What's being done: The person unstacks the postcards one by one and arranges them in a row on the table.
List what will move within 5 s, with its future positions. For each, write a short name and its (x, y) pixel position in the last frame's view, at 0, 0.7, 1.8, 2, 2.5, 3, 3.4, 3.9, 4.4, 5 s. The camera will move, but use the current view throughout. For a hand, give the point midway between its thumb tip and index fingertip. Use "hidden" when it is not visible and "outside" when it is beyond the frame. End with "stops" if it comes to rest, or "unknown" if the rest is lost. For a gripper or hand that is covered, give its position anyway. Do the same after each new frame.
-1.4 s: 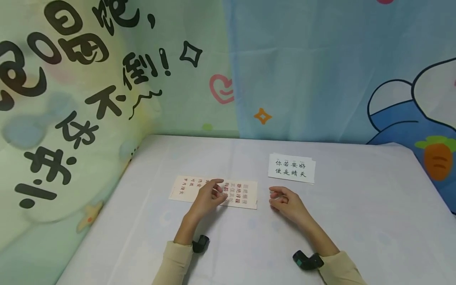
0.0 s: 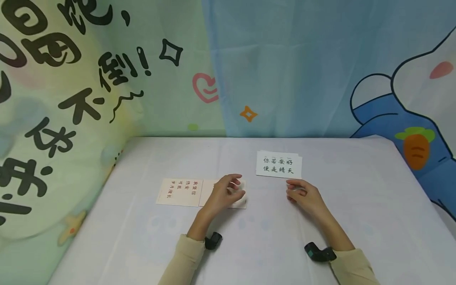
left hand: (251, 183) (262, 179) (268, 173) (270, 172) stops
right hand: (294, 184) (303, 180) (306, 175) stops

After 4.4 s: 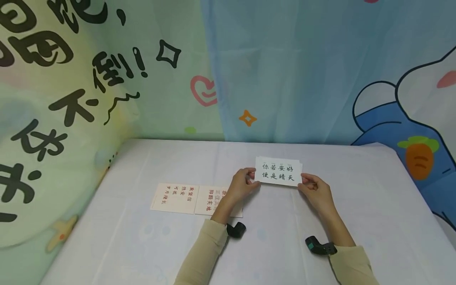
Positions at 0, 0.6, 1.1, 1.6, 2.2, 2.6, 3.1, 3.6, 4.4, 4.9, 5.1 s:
white postcard with large black calligraphy: (279, 173) (280, 173) (281, 176) (279, 181) (280, 185) (279, 189) (276, 192) (274, 196) (269, 203) stops
left hand: (265, 175) (266, 175) (267, 177) (266, 182) (266, 187) (265, 191) (262, 195) (259, 200) (255, 207) stops
right hand: (307, 177) (308, 180) (309, 184) (309, 189) (309, 194) (309, 198) (307, 201) (305, 205) (300, 210) stops

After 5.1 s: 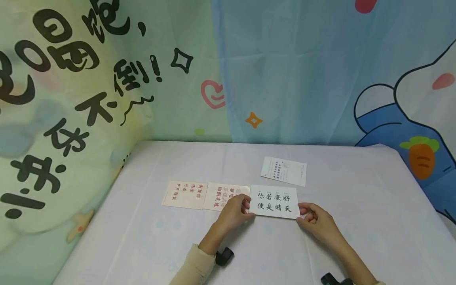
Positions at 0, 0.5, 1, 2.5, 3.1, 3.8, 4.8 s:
left hand: (260, 206) (260, 207) (260, 208) (263, 207) (264, 202) (269, 194) (272, 186)
right hand: (304, 210) (305, 212) (306, 214) (306, 211) (310, 209) (313, 205) (317, 196)

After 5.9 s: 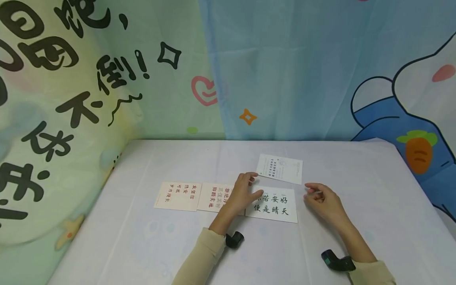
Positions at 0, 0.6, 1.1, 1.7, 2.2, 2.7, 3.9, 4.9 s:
white postcard with small print and faint drawing: (280, 169) (280, 169) (280, 169) (280, 168) (281, 170) (281, 170) (284, 173) (290, 180)
right hand: (312, 189) (311, 184) (309, 179) (306, 179) (307, 179) (309, 176) (314, 180) (321, 187)

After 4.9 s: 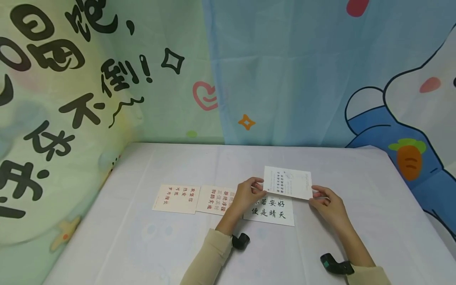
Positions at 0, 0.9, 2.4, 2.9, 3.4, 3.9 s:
white postcard with small print and faint drawing: (288, 183) (295, 187) (314, 199) (320, 204) (324, 210) (322, 210)
left hand: (272, 185) (279, 190) (297, 204) (302, 209) (306, 216) (304, 216)
right hand: (317, 191) (324, 195) (345, 208) (351, 212) (356, 217) (354, 218)

